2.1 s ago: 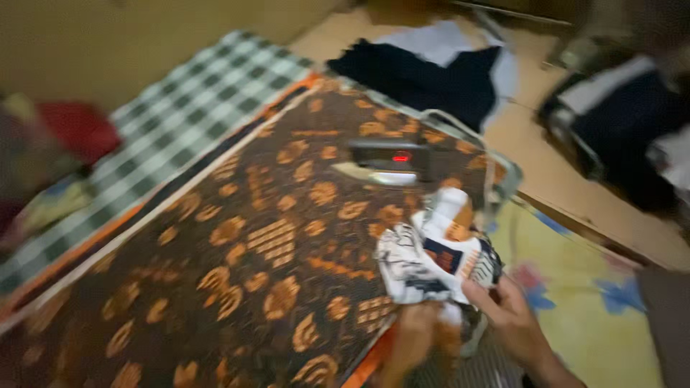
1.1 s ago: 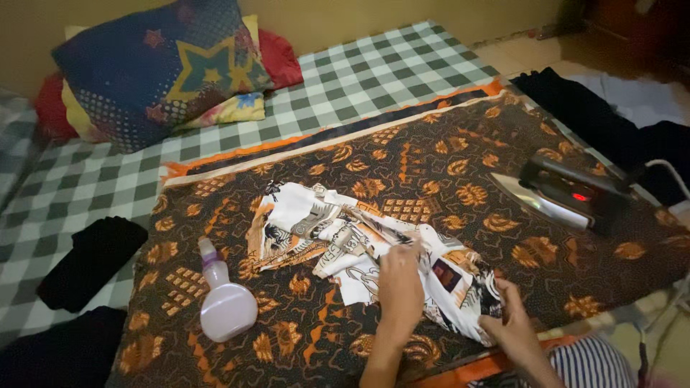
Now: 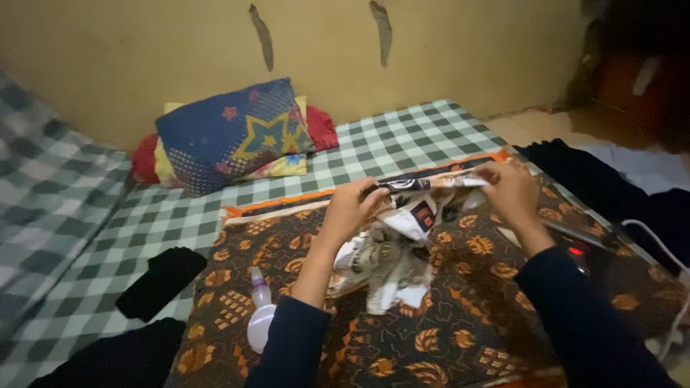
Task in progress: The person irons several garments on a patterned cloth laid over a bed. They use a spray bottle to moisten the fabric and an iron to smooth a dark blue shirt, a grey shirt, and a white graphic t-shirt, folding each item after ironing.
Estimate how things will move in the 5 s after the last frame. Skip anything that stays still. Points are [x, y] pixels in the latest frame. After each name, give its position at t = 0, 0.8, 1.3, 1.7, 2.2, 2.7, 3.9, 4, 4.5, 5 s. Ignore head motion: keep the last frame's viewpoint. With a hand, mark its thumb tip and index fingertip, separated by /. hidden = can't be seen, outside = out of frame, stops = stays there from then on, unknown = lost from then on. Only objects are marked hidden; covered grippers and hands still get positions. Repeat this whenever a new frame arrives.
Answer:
white graphic print shirt: [399, 232] [381, 248] [421, 343] [439, 307] [415, 323] [416, 331] [421, 318] [426, 318] [402, 330] [416, 323]
translucent spray bottle with purple nozzle: [261, 318] [261, 318] [261, 318] [261, 318] [261, 318] [268, 302] [382, 305] [384, 307] [468, 315] [429, 357]
left hand: [386, 191]/[378, 189] [262, 162]/[267, 152] outside [307, 249]/[304, 237] [358, 297]/[339, 276] [296, 319]/[246, 319] [387, 355]/[370, 330] [380, 353]/[363, 330] [368, 357]/[354, 339] [298, 348]/[296, 336]
right hand: [482, 181]/[477, 171] [478, 152]/[477, 130] [572, 278]/[552, 263] [492, 207]/[490, 198] [399, 283]/[397, 256] [362, 310]/[362, 283] [377, 304]/[379, 287] [381, 303]/[384, 289] [468, 292]/[472, 290] [416, 367]/[409, 353]

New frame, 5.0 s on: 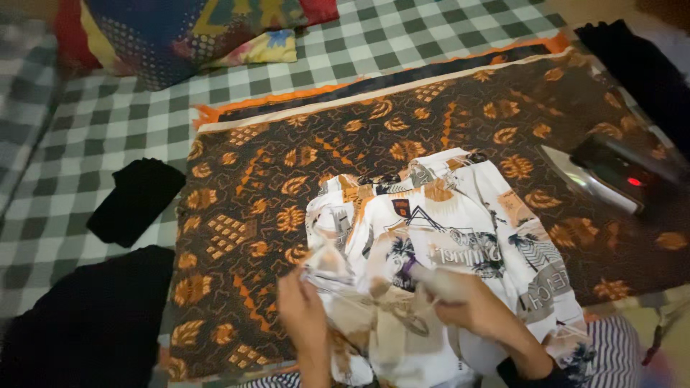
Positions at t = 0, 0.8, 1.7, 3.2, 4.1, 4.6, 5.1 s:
white graphic print shirt: [437, 259] [411, 261] [378, 38] [381, 166] stops
translucent spray bottle with purple nozzle: [469, 321] [508, 228] hidden [460, 253] [401, 226] [520, 230] [438, 288]
left hand: [305, 284]/[301, 271] [319, 223]/[307, 218] [195, 9]/outside [346, 272]/[314, 252] [334, 271]/[304, 251] [370, 265]/[341, 243] [414, 289]/[390, 258]
right hand: [437, 309]/[429, 293] [482, 195]/[481, 183] unknown

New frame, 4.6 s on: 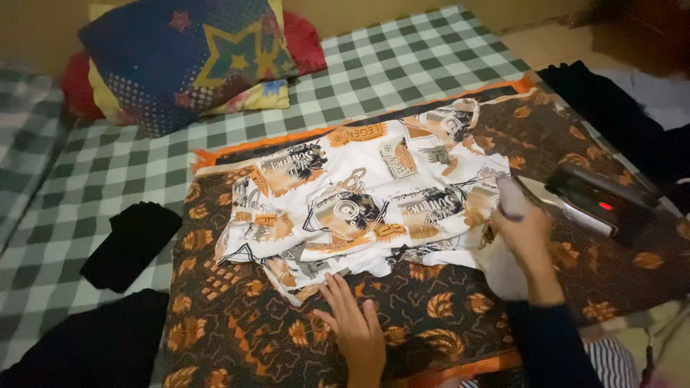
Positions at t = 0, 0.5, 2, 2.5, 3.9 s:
translucent spray bottle with purple nozzle: [506, 253] [432, 316] [225, 295] stops
black electric iron: [584, 202] [584, 202] [583, 199] [580, 210] [491, 286]
left hand: [364, 297]/[335, 276] [408, 319]/[383, 288] [368, 289]/[366, 279] [371, 263]/[348, 260] [314, 288]/[310, 277]
right hand: [492, 215]/[503, 211] [405, 282]/[404, 247] [545, 201]/[552, 185] [560, 194]/[595, 187] [486, 295]/[497, 270]

